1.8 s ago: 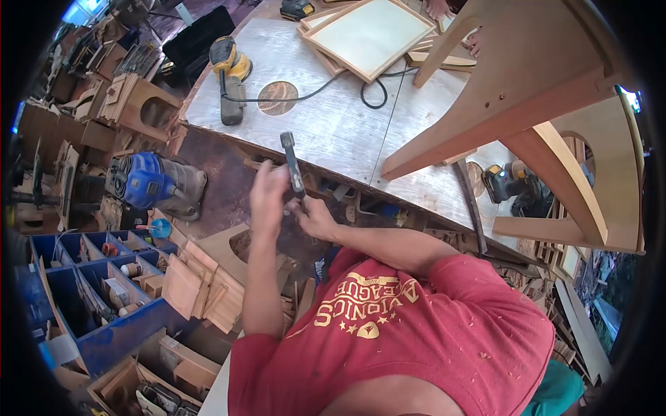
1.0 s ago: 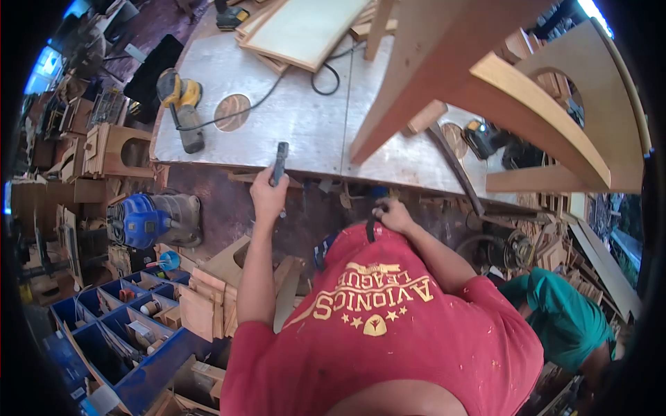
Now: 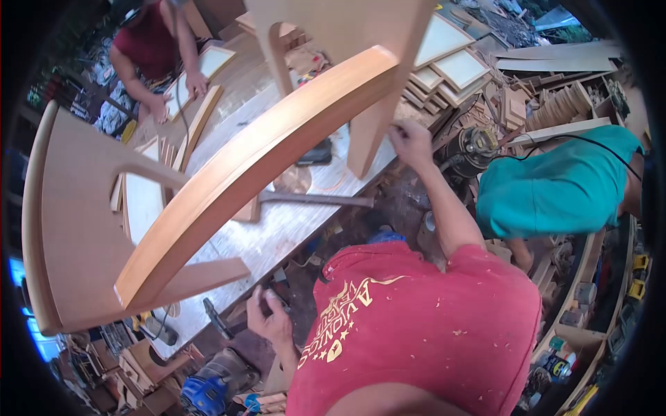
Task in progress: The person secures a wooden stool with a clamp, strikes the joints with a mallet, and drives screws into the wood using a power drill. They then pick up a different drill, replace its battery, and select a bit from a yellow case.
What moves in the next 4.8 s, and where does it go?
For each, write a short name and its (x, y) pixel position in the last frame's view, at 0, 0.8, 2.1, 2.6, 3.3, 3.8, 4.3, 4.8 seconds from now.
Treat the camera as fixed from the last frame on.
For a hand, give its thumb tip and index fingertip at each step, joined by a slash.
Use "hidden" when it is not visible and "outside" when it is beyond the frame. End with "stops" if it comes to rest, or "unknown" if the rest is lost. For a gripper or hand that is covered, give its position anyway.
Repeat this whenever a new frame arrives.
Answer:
grey cordless impact driver: (314, 154) hidden hidden (352, 66) (495, 127) (462, 159) (464, 146) (460, 91)
black screw: hidden hidden hidden hidden (353, 231) (346, 225) (390, 182) (404, 68)
left hand: (268, 295)/(259, 288) (393, 192)/(385, 187) (367, 251)/(361, 244) (377, 241)/(373, 238) (362, 232)/(360, 220) (355, 230)/(353, 214) (408, 183)/(397, 168) (421, 70)/(393, 61)
right hand: (394, 132)/(394, 129) (371, 113)/(370, 112) (314, 139)/(304, 129) (342, 85)/(338, 79) (498, 149)/(473, 115) (460, 181)/(437, 163) (471, 153)/(445, 147) (462, 102)/(440, 90)

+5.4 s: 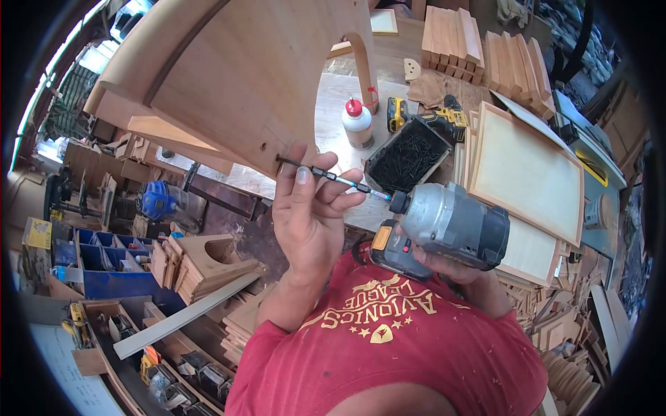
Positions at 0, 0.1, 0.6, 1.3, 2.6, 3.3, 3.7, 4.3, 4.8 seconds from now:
grey cordless impact driver: (442, 229) (442, 229) (445, 226) (448, 218) (462, 213) (460, 213) (455, 212) (455, 204) (437, 204)
black screw: (289, 161) (289, 161) (287, 161) (300, 150) (304, 159) (301, 160) stops
left hand: (295, 175)/(299, 143) (295, 175)/(298, 143) (292, 176)/(301, 149) (159, 123)/(170, 112) (160, 122)/(172, 106) (161, 122)/(172, 106) (162, 122)/(172, 107) (160, 123)/(171, 111) (162, 127)/(174, 113)
right hand: (414, 255)/(412, 215) (414, 256)/(411, 217) (418, 261)/(422, 209) (423, 243)/(416, 198) (443, 237)/(432, 213) (431, 247)/(420, 207) (424, 245)/(417, 206) (423, 233)/(413, 197) (408, 225)/(404, 188)

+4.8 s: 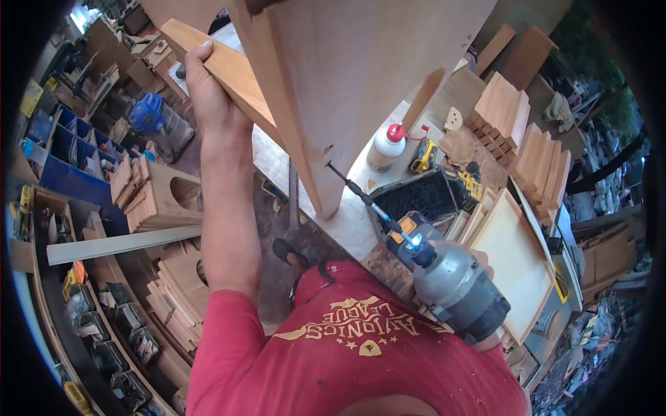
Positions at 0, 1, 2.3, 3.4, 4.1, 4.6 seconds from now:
grey cordless impact driver: (450, 279) (439, 265) (451, 241) (443, 234) (446, 227) (463, 278)
left hand: (206, 48)/(228, 39) (197, 49)/(222, 42) (200, 46)/(223, 43) (200, 45)/(226, 42) (202, 43)/(225, 40) (223, 105)/(252, 78)
right hand: (414, 284)/(427, 249) (406, 263)/(417, 235) (417, 233)/(426, 218) (410, 230)/(418, 202) (410, 233)/(417, 191) (429, 279)/(444, 251)

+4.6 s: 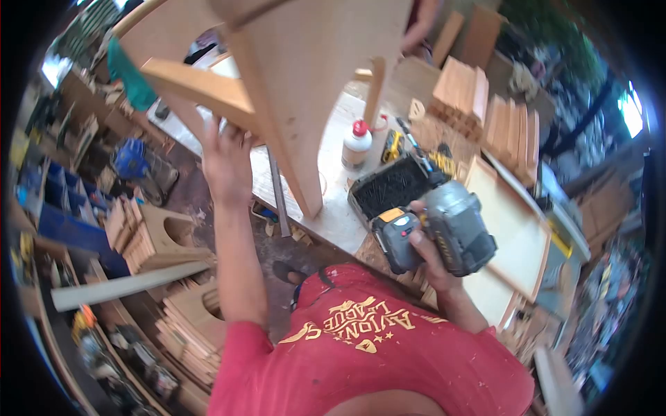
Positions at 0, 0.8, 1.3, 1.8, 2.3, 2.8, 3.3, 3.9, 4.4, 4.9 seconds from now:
grey cordless impact driver: (442, 229) (414, 233) stops
wooden mallet: (277, 182) (277, 182) (277, 182) (266, 154) (251, 274) (493, 275) (508, 238) (505, 242) stops
wooden stool frame: (239, 88) (239, 88) (239, 88) (239, 88) (239, 88) (239, 88) (206, 89) (170, 59) (159, 50) (165, 47)
left hand: (209, 116)/(228, 95) (258, 223)/(258, 216) (203, 237)/(205, 234) (196, 255)/(191, 244) (211, 256)/(209, 244) (253, 244)/(245, 218) (318, 162)/(305, 135) (198, 138)/(197, 116) (156, 144)/(161, 117) (99, 148)/(129, 126)
right hand: (410, 237)/(417, 209) (405, 227)/(421, 224) (302, 268)/(314, 254) (269, 203)/(279, 188) (294, 334)/(298, 318) (437, 348)/(455, 339) (479, 294)/(488, 290) (460, 230)/(497, 214) (331, 154)/(373, 152) (246, 101)/(277, 79)

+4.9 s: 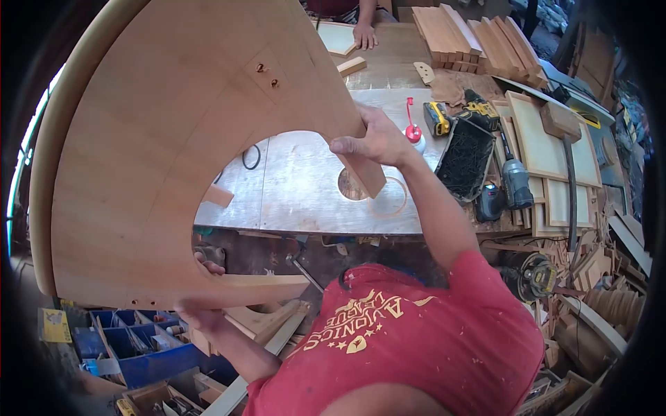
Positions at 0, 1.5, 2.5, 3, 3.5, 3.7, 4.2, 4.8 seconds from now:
wooden stool frame: (172, 146) (200, 62) (170, 100) (148, 134) (157, 161) (169, 143) (257, 69) (307, 24)
left hand: (173, 307)/(184, 256) (92, 199)/(95, 177) (187, 323)/(164, 299) (206, 336)/(177, 317) (199, 338)/(177, 324) (196, 333)/(175, 316) (199, 286)/(179, 260) (206, 188)/(199, 168)
right hand: (331, 154)/(336, 112) (220, 321)/(241, 286) (375, 54)/(392, 43) (379, 5)/(381, 3) (296, 182)/(299, 160) (325, 223)/(329, 200) (401, 289)/(425, 264) (417, 185)/(436, 169)

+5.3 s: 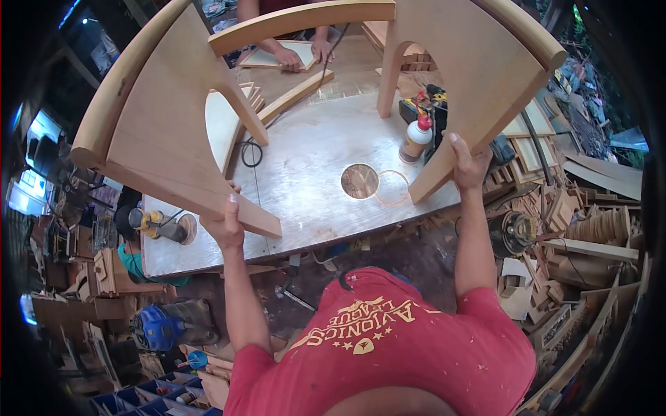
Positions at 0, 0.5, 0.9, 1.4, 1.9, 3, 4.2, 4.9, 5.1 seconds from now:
wooden stool frame: (304, 23) (253, 41) (253, 41) (253, 41) (253, 41) (253, 41) (253, 41) hidden hidden
curved wooden rail: (295, 96) (295, 96) (291, 94) (278, 78) (314, 134) (294, 303) (338, 235) hidden hidden
left hand: (231, 195)/(220, 179) (277, 271)/(272, 268) (299, 328)/(296, 329) (337, 342)/(334, 344) (282, 326)/(272, 321) (278, 355)/(259, 305) (357, 378)/(352, 376) (449, 379)/(445, 382) (487, 388)/(485, 389)
right hand: (453, 135)/(456, 126) (351, 196)/(351, 178) (276, 107)/(274, 103) (284, 80)/(282, 67) (292, 150)/(311, 125) (318, 286)/(300, 262) (313, 311)/(302, 319) (348, 348)/(344, 354) (367, 365)/(364, 368)

